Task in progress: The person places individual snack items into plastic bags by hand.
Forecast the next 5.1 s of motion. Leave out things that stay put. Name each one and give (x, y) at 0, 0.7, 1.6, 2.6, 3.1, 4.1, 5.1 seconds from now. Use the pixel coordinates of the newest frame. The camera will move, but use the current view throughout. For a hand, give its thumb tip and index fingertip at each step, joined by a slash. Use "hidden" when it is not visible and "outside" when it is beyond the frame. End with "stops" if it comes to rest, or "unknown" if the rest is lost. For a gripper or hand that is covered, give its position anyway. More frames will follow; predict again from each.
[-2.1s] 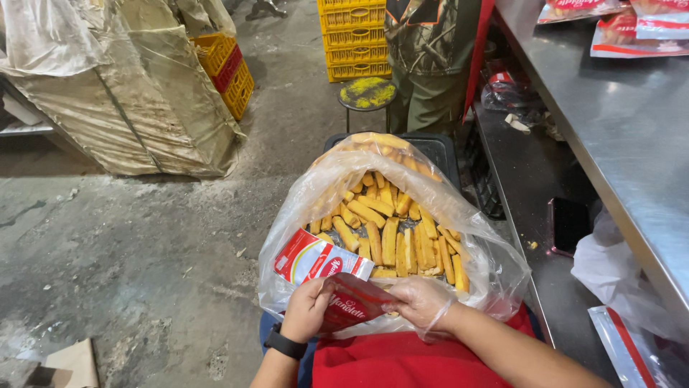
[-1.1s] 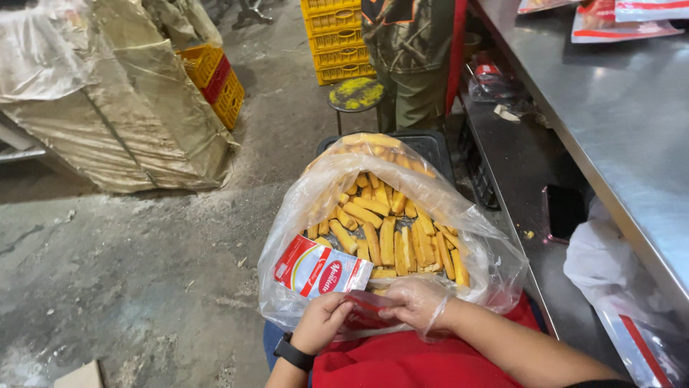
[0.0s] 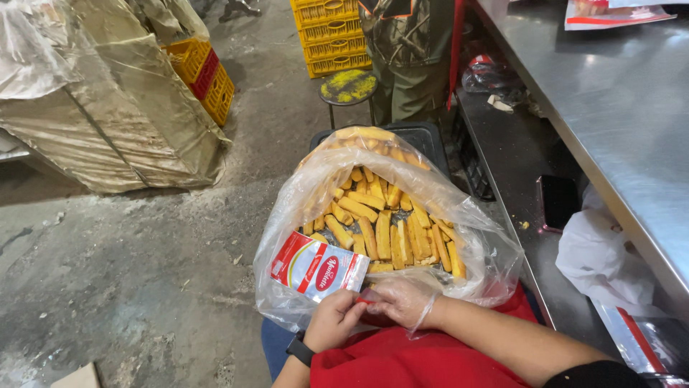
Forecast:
filled red and clear snack pouch: (368, 308) (364, 313) (412, 207) hidden hidden hidden hidden
empty red and clear snack pouch: (319, 268) (319, 268) (319, 268) (311, 264) (311, 270) (334, 281) (338, 288)
left hand: (363, 306)/(358, 303) (350, 299)/(352, 297) (327, 284)/(318, 267) (348, 304)/(336, 286) (338, 287)/(336, 287) (384, 300)/(386, 299) (370, 282)/(368, 287)
right hand: (373, 310)/(373, 305) (358, 307)/(371, 306) (461, 207)/(452, 205) (397, 289)/(390, 276) (394, 295)/(391, 286) (380, 305)/(371, 288) (379, 286)/(380, 271)

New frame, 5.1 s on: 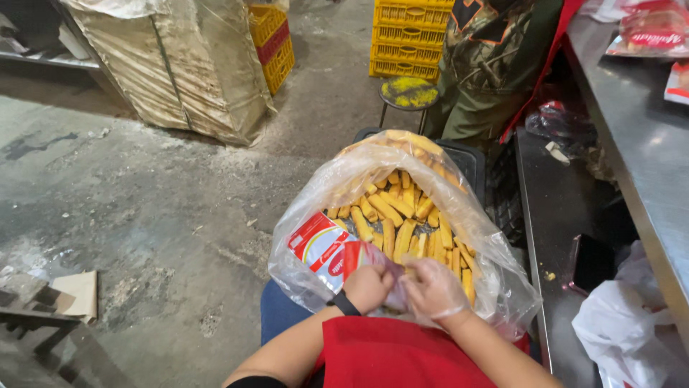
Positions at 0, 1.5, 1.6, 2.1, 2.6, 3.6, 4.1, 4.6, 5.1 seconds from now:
empty red and clear snack pouch: (371, 269) (399, 246) (400, 246) (403, 247) (401, 246) (397, 253) (397, 255) (396, 260) (403, 208)
left hand: (394, 277)/(389, 281) (343, 245)/(333, 248) (343, 245)/(335, 246) (339, 244)/(339, 244) (350, 244)/(335, 247) (341, 243)/(335, 241) (339, 247)/(336, 251) (338, 251)/(337, 253) (403, 263)/(386, 225)
right hand: (404, 282)/(408, 270) (469, 257)/(450, 248) (466, 254)/(447, 248) (474, 250)/(455, 247) (478, 254)/(454, 259) (460, 248)/(438, 246) (459, 249)/(436, 246) (475, 251)/(433, 248) (458, 242)/(435, 234)

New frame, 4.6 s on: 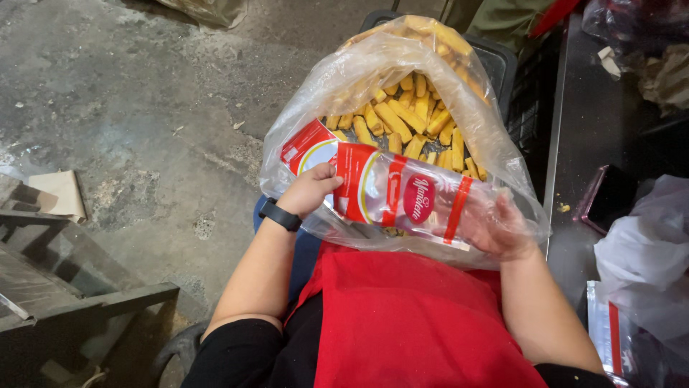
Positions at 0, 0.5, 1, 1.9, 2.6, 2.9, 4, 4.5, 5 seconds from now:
empty red and clear snack pouch: (407, 194) (420, 134) (465, 67) (506, 155) (484, 213) (454, 207) (414, 152) (417, 115) (321, 141)
left hand: (341, 180)/(339, 182) (418, 200)/(401, 155) (478, 190)/(469, 183) (501, 259)/(491, 253) (412, 147)/(412, 136) (371, 144)/(373, 145) (345, 164)/(345, 159) (346, 155)/(340, 132) (343, 176)/(347, 163)
right hand: (505, 190)/(452, 182) (481, 175)/(456, 166) (465, 142)/(451, 115) (493, 126)/(482, 103) (429, 165)/(416, 153) (432, 191)/(415, 174) (485, 175)/(480, 164) (500, 147)/(474, 136) (415, 216)/(415, 212)

